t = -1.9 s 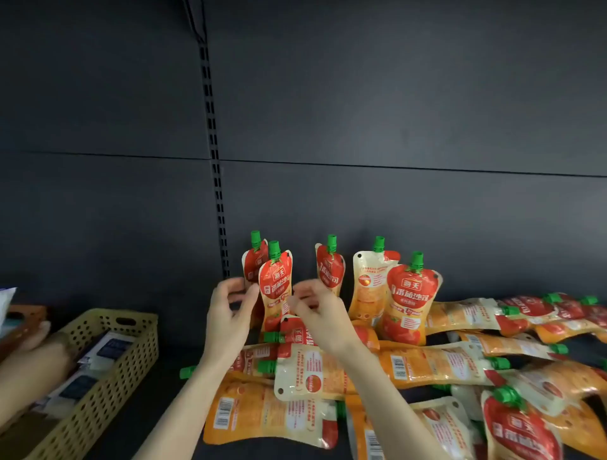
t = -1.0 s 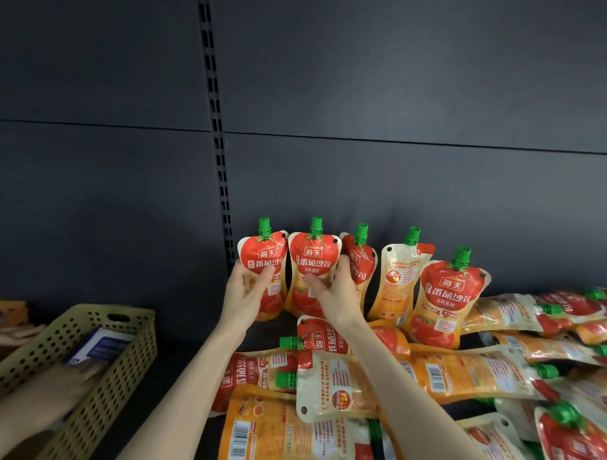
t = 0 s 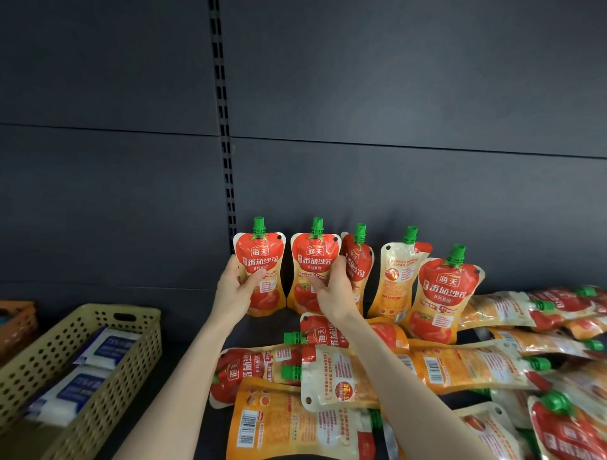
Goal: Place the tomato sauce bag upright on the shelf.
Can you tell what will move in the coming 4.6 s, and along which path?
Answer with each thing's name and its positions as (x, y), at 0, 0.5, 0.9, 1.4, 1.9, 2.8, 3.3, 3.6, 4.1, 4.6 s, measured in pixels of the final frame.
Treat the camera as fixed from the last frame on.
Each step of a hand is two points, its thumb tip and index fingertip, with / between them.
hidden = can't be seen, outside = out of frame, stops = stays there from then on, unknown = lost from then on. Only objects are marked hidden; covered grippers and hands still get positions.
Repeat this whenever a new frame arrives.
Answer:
red and orange tomato sauce pouch: (358, 268) (358, 268) (358, 268) (358, 268) (359, 278) (365, 279) (365, 279) (365, 279) (365, 277) (368, 275)
red and orange tomato sauce pouch: (398, 278) (398, 278) (398, 278) (398, 278) (401, 278) (417, 269) (419, 265) (407, 272) stops
left hand: (264, 267)/(255, 251) (266, 269)/(254, 257) (257, 280)/(232, 265) (359, 257)/(348, 234) (368, 235)/(365, 213) (378, 245)/(380, 227) (381, 243)/(379, 220) (382, 243)/(373, 213) (380, 240)/(373, 221) (385, 240)/(379, 225)
right hand: (311, 273)/(328, 251) (312, 275)/(326, 256) (325, 279)/(336, 260) (419, 242)/(416, 232) (414, 240)/(399, 224) (420, 233)/(436, 232) (412, 224)/(436, 224) (416, 241)/(412, 225) (415, 240)/(413, 235) (422, 240)/(418, 232)

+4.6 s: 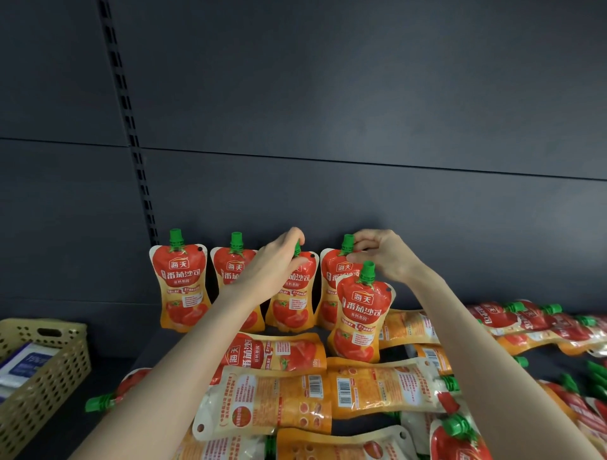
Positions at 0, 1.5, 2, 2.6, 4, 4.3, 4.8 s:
red and orange tomato sauce pouch: (293, 290) (283, 281) stops
red and orange tomato sauce pouch: (138, 381) (138, 381) (138, 381) (143, 391) (161, 361) (177, 361) (184, 359)
red and orange tomato sauce pouch: (270, 354) (270, 354) (267, 356) (262, 346) (255, 341) (272, 336) (268, 342)
left hand: (306, 254)/(301, 239) (302, 344)/(295, 326) (243, 365)/(202, 338) (178, 377)/(161, 352) (208, 324)/(216, 298) (225, 312)/(242, 304) (247, 326)/(210, 267)
right hand: (346, 255)/(345, 246) (381, 320)/(393, 298) (284, 362)/(287, 340) (260, 348)/(277, 331) (264, 328)/(272, 308) (278, 320)/(297, 291) (282, 324)/(297, 299)

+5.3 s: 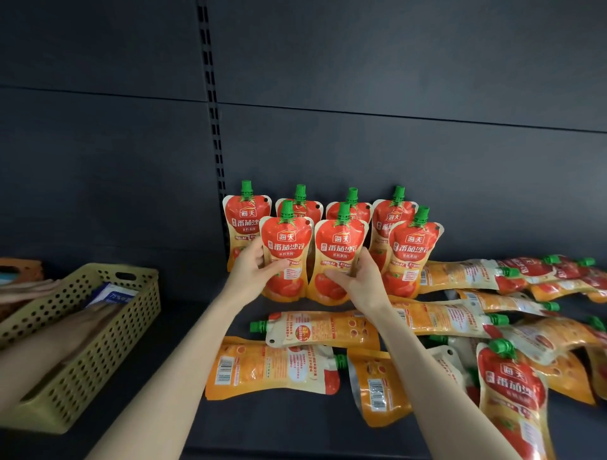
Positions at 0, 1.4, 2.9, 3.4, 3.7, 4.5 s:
red and orange tomato sauce pouch: (285, 258) (284, 239) stops
red and orange tomato sauce pouch: (336, 260) (341, 233) stops
red and orange tomato sauce pouch: (272, 368) (272, 368) (276, 311) (277, 305) (277, 304) (261, 289)
red and orange tomato sauce pouch: (321, 330) (315, 323) (341, 282) (330, 283) (331, 283) (338, 292)
left hand: (291, 260)/(283, 236) (291, 328)/(278, 310) (266, 307)/(276, 304) (289, 306)/(283, 289) (289, 303)/(279, 281) (273, 309)/(245, 281)
right hand: (326, 267)/(341, 245) (329, 316)/(335, 298) (367, 296)/(371, 292) (353, 292)/(354, 287) (341, 300)/(347, 291) (333, 310)/(342, 282)

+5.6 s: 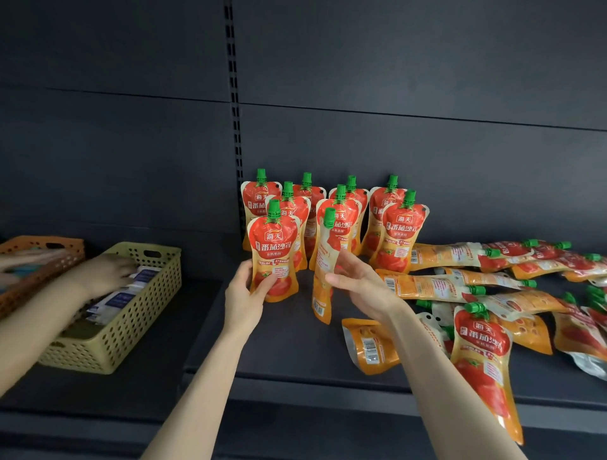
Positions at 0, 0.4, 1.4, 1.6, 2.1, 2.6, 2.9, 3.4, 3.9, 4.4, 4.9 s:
red and orange tomato sauce pouch: (326, 270) (333, 263) (330, 254) (334, 239) stops
red and orange tomato sauce pouch: (389, 343) (389, 343) (389, 343) (389, 343) (389, 343) (386, 352) (396, 363) (372, 335) (339, 281) (340, 289) (338, 290)
red and orange tomato sauce pouch: (484, 363) (484, 363) (484, 363) (484, 363) (484, 363) (521, 381) (535, 387) (492, 352) (425, 287) (418, 287) (410, 287)
left hand: (277, 272)/(269, 261) (278, 276)/(266, 261) (276, 276)/(262, 261) (266, 285)/(247, 268) (390, 325)/(375, 303) (411, 354)/(372, 328) (427, 366)/(388, 364) (398, 336)/(383, 328) (354, 292)/(334, 270) (351, 298)/(344, 275) (365, 307)/(325, 277)
right hand: (320, 275)/(319, 245) (322, 282)/(336, 253) (321, 272)/(336, 250) (336, 275)/(349, 261) (447, 325)/(446, 316) (473, 360)/(508, 331) (484, 365)/(513, 330) (449, 347)/(452, 330) (399, 292)/(413, 276) (397, 296)/(404, 280) (393, 304)/(396, 288)

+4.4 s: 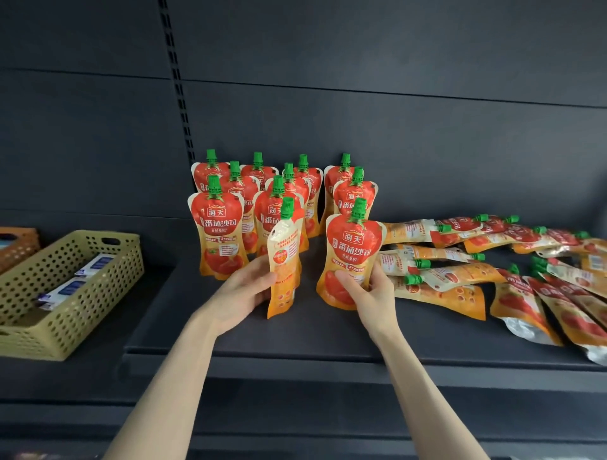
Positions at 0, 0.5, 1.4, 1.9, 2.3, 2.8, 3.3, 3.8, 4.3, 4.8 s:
red and orange tomato sauce pouch: (283, 266) (281, 267) (257, 252) stops
red and orange tomato sauce pouch: (351, 260) (345, 260) (318, 252) stops
red and orange tomato sauce pouch: (394, 262) (394, 262) (394, 262) (394, 262) (394, 262) (396, 263) (391, 257) (415, 236) (384, 232) (374, 230)
red and orange tomato sauce pouch: (463, 275) (463, 275) (463, 275) (463, 275) (463, 275) (461, 276) (470, 259) (479, 238) (443, 230) (433, 237)
left hand: (284, 273)/(288, 252) (305, 282)/(270, 255) (275, 279)/(243, 252) (324, 302)/(320, 290) (419, 276)/(399, 260) (437, 272)/(387, 251) (405, 263)/(384, 243) (403, 240)/(393, 229) (393, 236)/(368, 223) (376, 235)/(350, 212)
right hand: (338, 271)/(347, 255) (335, 278)/(340, 263) (311, 282)/(328, 263) (391, 273)/(391, 267) (446, 285)/(447, 265) (464, 275)/(460, 264) (481, 254)/(479, 255) (496, 226)/(507, 261) (449, 228)/(443, 225) (435, 240)/(434, 230)

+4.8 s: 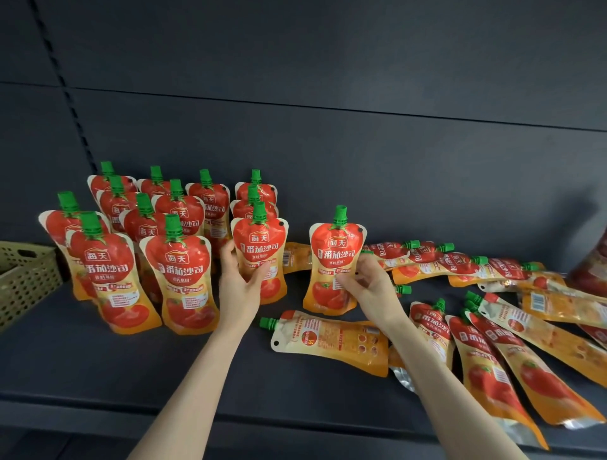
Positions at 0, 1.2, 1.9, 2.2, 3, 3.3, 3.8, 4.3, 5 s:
red and orange tomato sauce pouch: (182, 283) (182, 283) (174, 285) (169, 286) (164, 286) stops
red and orange tomato sauce pouch: (335, 267) (285, 258) (234, 271) (228, 272) stops
red and orange tomato sauce pouch: (298, 256) (298, 256) (298, 256) (298, 256) (298, 256) (298, 256) (298, 256) (325, 255) (307, 229)
red and orange tomato sauce pouch: (387, 252) (387, 252) (387, 252) (387, 252) (387, 252) (387, 252) (387, 252) (382, 254) (344, 231)
left hand: (269, 262)/(242, 235) (203, 310)/(185, 299) (181, 302)/(161, 286) (173, 304)/(156, 285) (259, 343)/(256, 331) (316, 333)/(308, 309) (352, 273)/(338, 256) (351, 256)/(338, 235) (323, 225)/(300, 214)
right hand: (336, 271)/(342, 258) (289, 269)/(294, 255) (237, 284)/(247, 270) (232, 289)/(243, 271) (323, 328)/(343, 317) (341, 329)/(353, 323) (398, 267)/(405, 261) (382, 242)/(390, 255) (345, 231)/(354, 219)

